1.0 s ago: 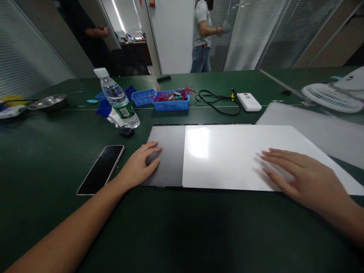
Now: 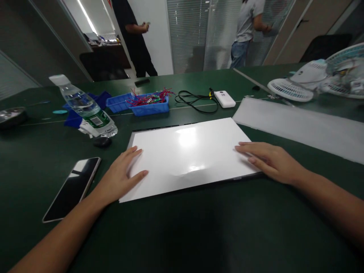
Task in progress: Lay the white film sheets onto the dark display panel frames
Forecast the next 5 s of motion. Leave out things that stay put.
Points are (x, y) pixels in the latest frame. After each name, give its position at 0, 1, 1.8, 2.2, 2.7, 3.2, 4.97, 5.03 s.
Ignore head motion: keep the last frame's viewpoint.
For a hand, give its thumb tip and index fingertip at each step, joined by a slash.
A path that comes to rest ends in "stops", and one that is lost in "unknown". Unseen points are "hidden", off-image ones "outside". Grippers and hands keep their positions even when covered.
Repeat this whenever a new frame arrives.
translucent film sheet: (301, 125) (299, 125) (290, 115) (226, 144) (219, 151) (195, 156) (189, 154) (189, 154)
translucent film sheet: hidden hidden hidden (304, 127) (304, 127) (304, 127) (290, 99) (287, 96)
left hand: (147, 172)/(142, 151) (139, 167)/(141, 154) (141, 166)/(140, 152) stops
right hand: (249, 159)/(236, 151) (276, 132)/(284, 125) (298, 122)/(311, 119) (246, 155)/(243, 143) (256, 148)/(249, 147) (245, 168)/(230, 155) (305, 124)/(307, 122) (302, 124)/(304, 120)

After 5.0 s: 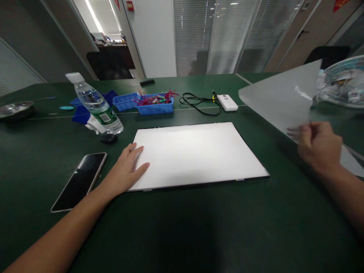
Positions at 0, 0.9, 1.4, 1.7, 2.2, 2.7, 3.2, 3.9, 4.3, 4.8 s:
translucent film sheet: (287, 102) (234, 153) (214, 154) (207, 154) (198, 153) (193, 153) (192, 153) (193, 154) (193, 153) (197, 149)
left hand: (148, 164)/(144, 149) (149, 164)/(144, 150) (149, 164)/(143, 150) (148, 162)/(144, 150) (149, 164)/(142, 149) (136, 163)/(141, 148) (138, 161)/(142, 148) (142, 159)/(145, 151) stops
right hand: (301, 129)/(303, 126) (255, 164)/(247, 158) (249, 161)/(239, 156) (254, 157)/(242, 150) (250, 165)/(236, 153) (256, 144)/(251, 142) (253, 149)/(249, 148) (251, 151)/(245, 145) (259, 141)/(251, 137) (269, 141)/(261, 132)

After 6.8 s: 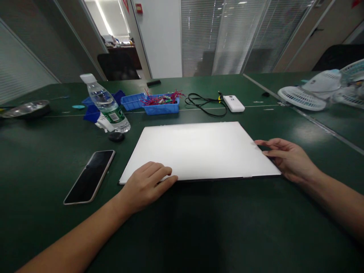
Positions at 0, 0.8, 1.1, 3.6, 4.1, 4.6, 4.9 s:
dark display panel frame: (196, 150) (197, 151) (203, 158) hidden hidden hidden hidden
translucent film sheet: (196, 149) (196, 151) (203, 159) hidden hidden hidden hidden
dark display panel frame: hidden hidden hidden hidden hidden (208, 188) (193, 167)
left hand: (171, 178)/(176, 179) (172, 178)/(175, 186) (178, 191)/(180, 197) (148, 151)/(145, 143) (148, 152)/(145, 143) (136, 143)/(141, 144) (151, 161)/(153, 150)
right hand: (260, 152)/(267, 145) (255, 173)/(250, 161) (226, 205)/(208, 197) unknown

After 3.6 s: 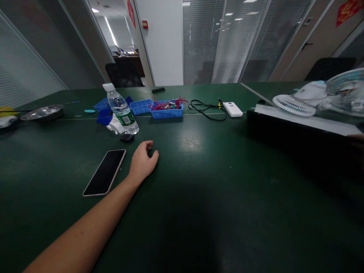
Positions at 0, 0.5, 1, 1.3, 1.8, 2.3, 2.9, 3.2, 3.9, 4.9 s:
dark display panel frame: hidden hidden (214, 183) (200, 163) (202, 152) stops
translucent film sheet: hidden hidden hidden hidden (308, 139) (314, 140) (309, 141) (293, 134) (223, 155) (202, 160)
left hand: (157, 150)/(154, 143) (157, 150)/(153, 143) (147, 142)/(151, 144) (160, 159)/(160, 150) (161, 160)/(161, 147) (161, 160)/(160, 147) (162, 160)/(160, 147) (162, 158)/(160, 147) (162, 154)/(159, 144) (154, 155)/(154, 144)

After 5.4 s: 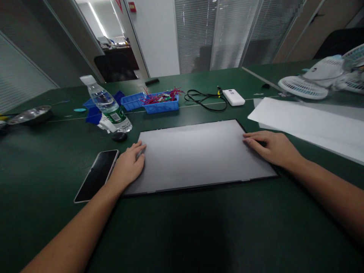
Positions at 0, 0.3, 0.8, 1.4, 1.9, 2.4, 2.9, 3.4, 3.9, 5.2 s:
translucent film sheet: (266, 127) (266, 127) (266, 127) (270, 120) (273, 140) (250, 148) (227, 154) (210, 152) (198, 153) (196, 151)
left hand: (144, 155)/(147, 145) (146, 153)/(147, 148) (149, 154)/(150, 146) (149, 155)/(150, 148) (151, 155)/(150, 144) (151, 155)/(152, 147) (152, 155)/(152, 147) (152, 153)/(151, 146) (149, 154)/(149, 144) (149, 154)/(149, 147)
right hand: (247, 141)/(242, 141) (248, 140)/(243, 142) (263, 132)/(265, 121) (275, 124)/(278, 128) (235, 159)/(233, 157) (243, 149)/(241, 147) (233, 160)/(223, 146) (233, 158)/(225, 152) (236, 165)/(222, 152) (277, 127)/(287, 124)

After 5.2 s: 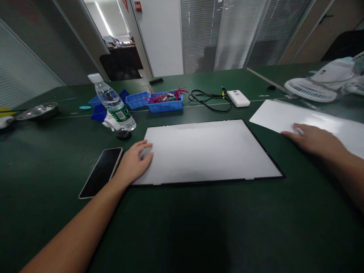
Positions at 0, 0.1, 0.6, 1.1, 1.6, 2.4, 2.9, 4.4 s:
glossy white film sheet: (313, 124) (314, 124) (317, 122) (270, 128) (242, 149) (217, 154) (202, 151) (198, 152)
translucent film sheet: hidden hidden hidden (320, 123) (320, 123) (320, 123) (320, 123) (329, 131)
right hand: (282, 129)/(293, 127) (282, 129)/(292, 128) (290, 124)/(301, 126) (259, 138)/(264, 123) (228, 175)/(220, 158) (239, 158)/(233, 150) (241, 163)/(229, 150) (290, 128)/(305, 125)

